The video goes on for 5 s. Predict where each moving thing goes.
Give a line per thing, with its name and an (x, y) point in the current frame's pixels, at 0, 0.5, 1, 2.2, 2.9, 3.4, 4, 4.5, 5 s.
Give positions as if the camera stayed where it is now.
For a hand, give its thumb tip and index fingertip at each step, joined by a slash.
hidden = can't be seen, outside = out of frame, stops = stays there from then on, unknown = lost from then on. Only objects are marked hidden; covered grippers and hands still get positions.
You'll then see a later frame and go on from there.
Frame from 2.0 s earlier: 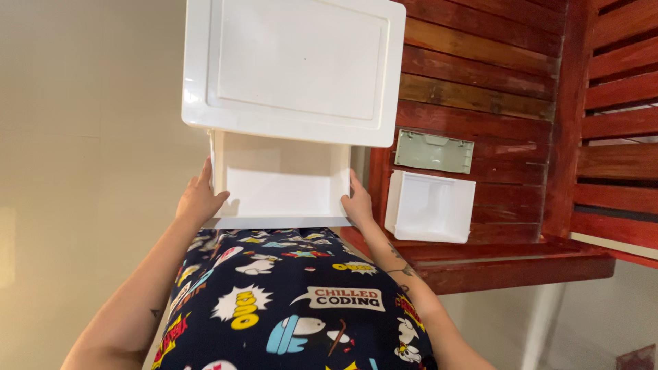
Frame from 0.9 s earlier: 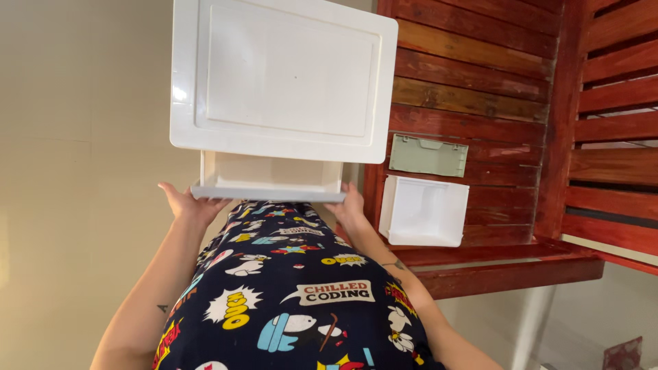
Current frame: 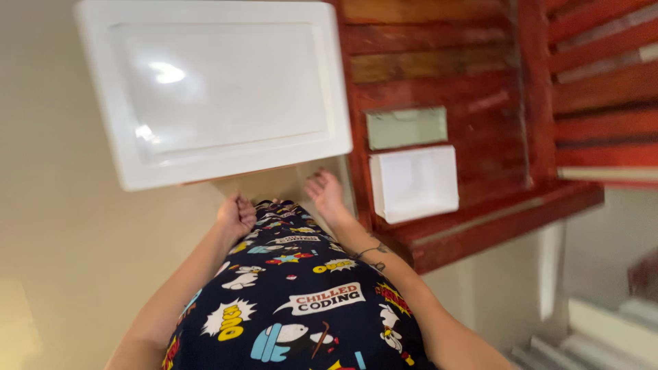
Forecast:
white plastic drawer bin: (414, 183) (414, 183) (408, 177) (328, 142) (349, 138) (453, 126) (390, 145) (258, 206) (254, 205)
green drawer front panel: (407, 127) (407, 127) (407, 127) (407, 127) (411, 116) (426, 91) (312, 133) (176, 189) (127, 212)
left hand: (241, 184)/(242, 198) (338, 184)/(343, 202) (356, 181)/(354, 191) (316, 187)/(323, 190) (326, 181)/(335, 188) (379, 160)/(391, 163) (320, 216)/(330, 193) (227, 273)/(244, 249) (128, 282)/(155, 253)
right hand: (323, 168)/(317, 165) (356, 194)/(358, 187) (363, 200)/(365, 192) (354, 161)/(362, 155) (410, 152)/(410, 152) (410, 192)/(417, 196) (351, 254)/(360, 257) (261, 300)/(271, 298) (240, 319)/(247, 313)

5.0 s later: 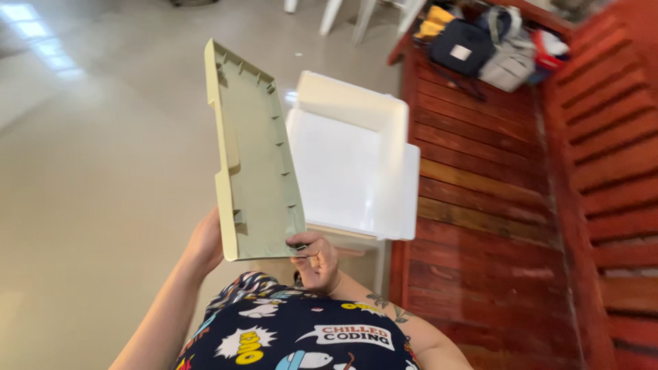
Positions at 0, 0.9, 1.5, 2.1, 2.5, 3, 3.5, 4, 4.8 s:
white plastic drawer bin: (344, 159) (318, 161) (318, 159) (317, 162) (314, 176) (324, 180) stops
green drawer front panel: (255, 156) (220, 167) (238, 159) (218, 161) (203, 178) (192, 180) (203, 176) (235, 201) (208, 144)
left hand: (226, 203)/(246, 200) (226, 185)/(242, 190) (210, 147)/(248, 146) (201, 155)/(233, 169) (211, 171)/(238, 179) (210, 185)/(231, 190) (214, 188)/(234, 195) (181, 161)/(198, 178) (181, 163)/(240, 170)
right hand: (295, 254)/(301, 253) (283, 235)/(280, 216) (275, 233)/(270, 223) (261, 237)/(257, 224) (257, 254)/(248, 242) (271, 259)/(269, 251) (275, 254)/(274, 248) (293, 195)/(262, 199) (239, 265)/(235, 235)

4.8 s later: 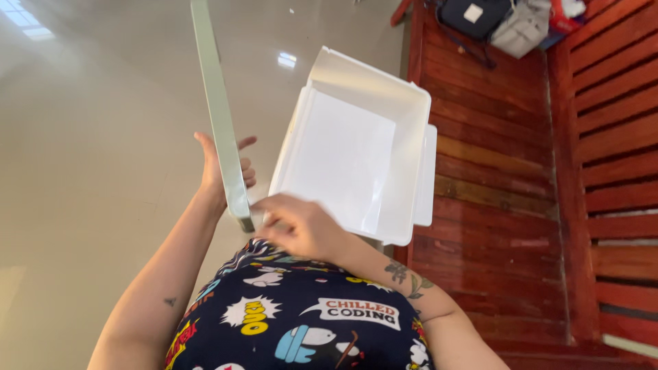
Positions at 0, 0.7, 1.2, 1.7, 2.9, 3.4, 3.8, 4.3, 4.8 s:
white plastic drawer bin: (350, 149) (368, 139) (357, 139) (353, 133) (326, 156) (327, 160) (322, 160) (334, 160) (341, 146)
green drawer front panel: (221, 113) (265, 122) (251, 123) (261, 123) (248, 140) (249, 148) (246, 149) (265, 138) (260, 140)
left hand: (195, 133)/(254, 141) (237, 114)/(288, 123) (228, 119)/(284, 128) (233, 123)/(270, 142) (262, 148)/(277, 163) (240, 146)/(259, 166) (264, 165)/(273, 175) (247, 143)/(265, 153) (241, 132)/(270, 145)
right hand: (263, 238)/(258, 208) (295, 220)/(286, 208) (280, 214)/(280, 211) (281, 213)/(281, 210) (324, 62)/(309, 47) (322, 67)/(306, 54) (323, 67)/(307, 58) (324, 63)/(329, 63) (303, 223)/(290, 210)

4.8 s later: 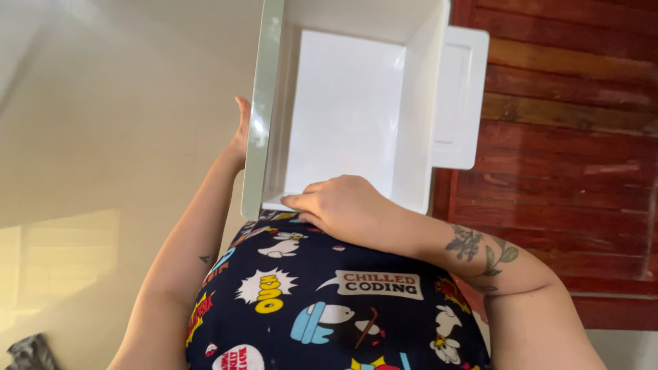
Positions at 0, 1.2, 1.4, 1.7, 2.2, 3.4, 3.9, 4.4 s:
white plastic drawer bin: (347, 108) (344, 112) (347, 113) (350, 114) (350, 127) (387, 132) (354, 158) (348, 192)
green drawer front panel: (262, 103) (250, 111) (255, 104) (267, 96) (273, 113) (390, 192) (337, 225) (320, 266)
left hand: (236, 99)/(276, 106) (228, 98)/(267, 118) (235, 102)/(277, 115) (243, 105)/(283, 122) (245, 123)/(291, 131) (337, 229)/(327, 171) (325, 243)/(325, 214) (296, 249)/(308, 240)
right hand: (300, 219)/(285, 202) (287, 213)/(271, 198) (284, 217)/(271, 205) (290, 218)/(276, 213) (297, 248)/(277, 235) (344, 240)/(340, 208) (378, 231)/(370, 219) (429, 173)/(443, 127)

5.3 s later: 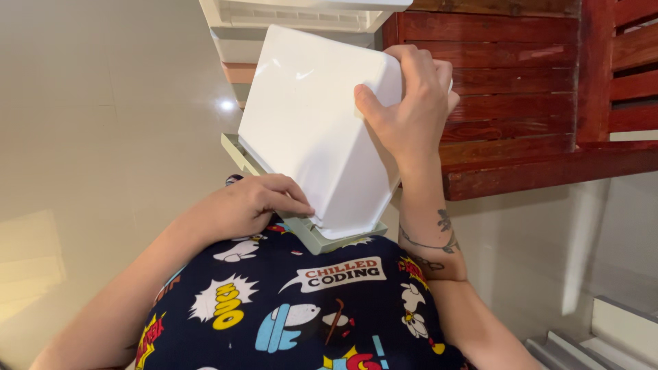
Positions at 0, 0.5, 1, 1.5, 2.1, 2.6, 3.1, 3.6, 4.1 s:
white plastic drawer bin: (321, 132) (313, 136) (310, 136) (305, 133) (293, 120) (287, 109) (302, 117) (317, 93) (334, 104)
green drawer front panel: (288, 214) (289, 222) (288, 224) (288, 218) (275, 202) (261, 183) (271, 188) (268, 180) (275, 183)
left hand: (265, 212)/(312, 213) (278, 227)/(309, 223) (281, 228)/(299, 228) (276, 225)/(296, 222) (194, 120)/(169, 118) (139, 140)/(170, 140) (153, 154)/(190, 168) (164, 156)/(192, 173) (181, 146)/(203, 165)
right hand: (359, 93)/(384, 62) (358, 101)/(378, 66) (342, 106)/(364, 69) (341, 108)/(363, 69) (355, 96)/(374, 60) (372, 86)/(368, 63) (322, 88)/(345, 52) (252, 140)/(252, 27) (264, 107)/(283, 6)

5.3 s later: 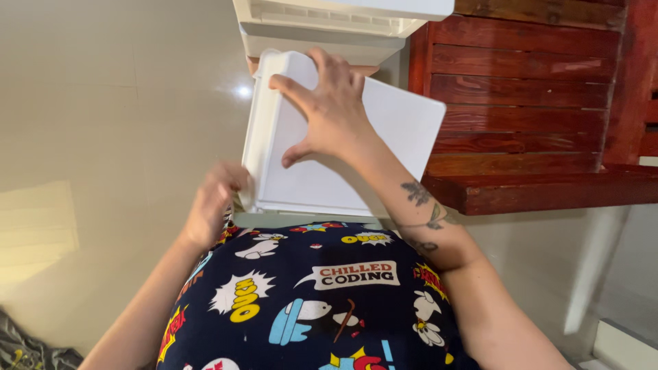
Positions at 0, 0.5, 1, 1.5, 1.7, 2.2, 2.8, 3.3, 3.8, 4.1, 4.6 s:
white plastic drawer bin: (337, 139) (301, 116) (289, 110) (289, 115) (291, 119) (292, 122) (280, 134) (264, 150) (260, 154) (271, 147) (275, 137)
green drawer front panel: (303, 220) (318, 200) (313, 186) (315, 196) (314, 199) (314, 199) (310, 207) (310, 211) (308, 214) (292, 230) (276, 214)
left hand: (226, 182)/(241, 183) (215, 128)/(242, 146) (223, 126)/(249, 142) (233, 136)/(245, 145) (238, 140)/(245, 143) (232, 143)/(247, 142) (287, 105)/(241, 43) (273, 69)/(250, 74) (305, 88)/(259, 88) (309, 91)/(295, 75) (259, 143)/(254, 121)
right hand: (287, 170)/(271, 83) (276, 215)/(258, 153) (299, 208)/(299, 190) (309, 211)/(307, 200) (308, 211)/(306, 202) (307, 213)/(301, 202) (310, 222)/(305, 215) (310, 225)/(308, 220) (307, 233)/(303, 222) (304, 233)/(303, 220) (302, 224)/(311, 188)

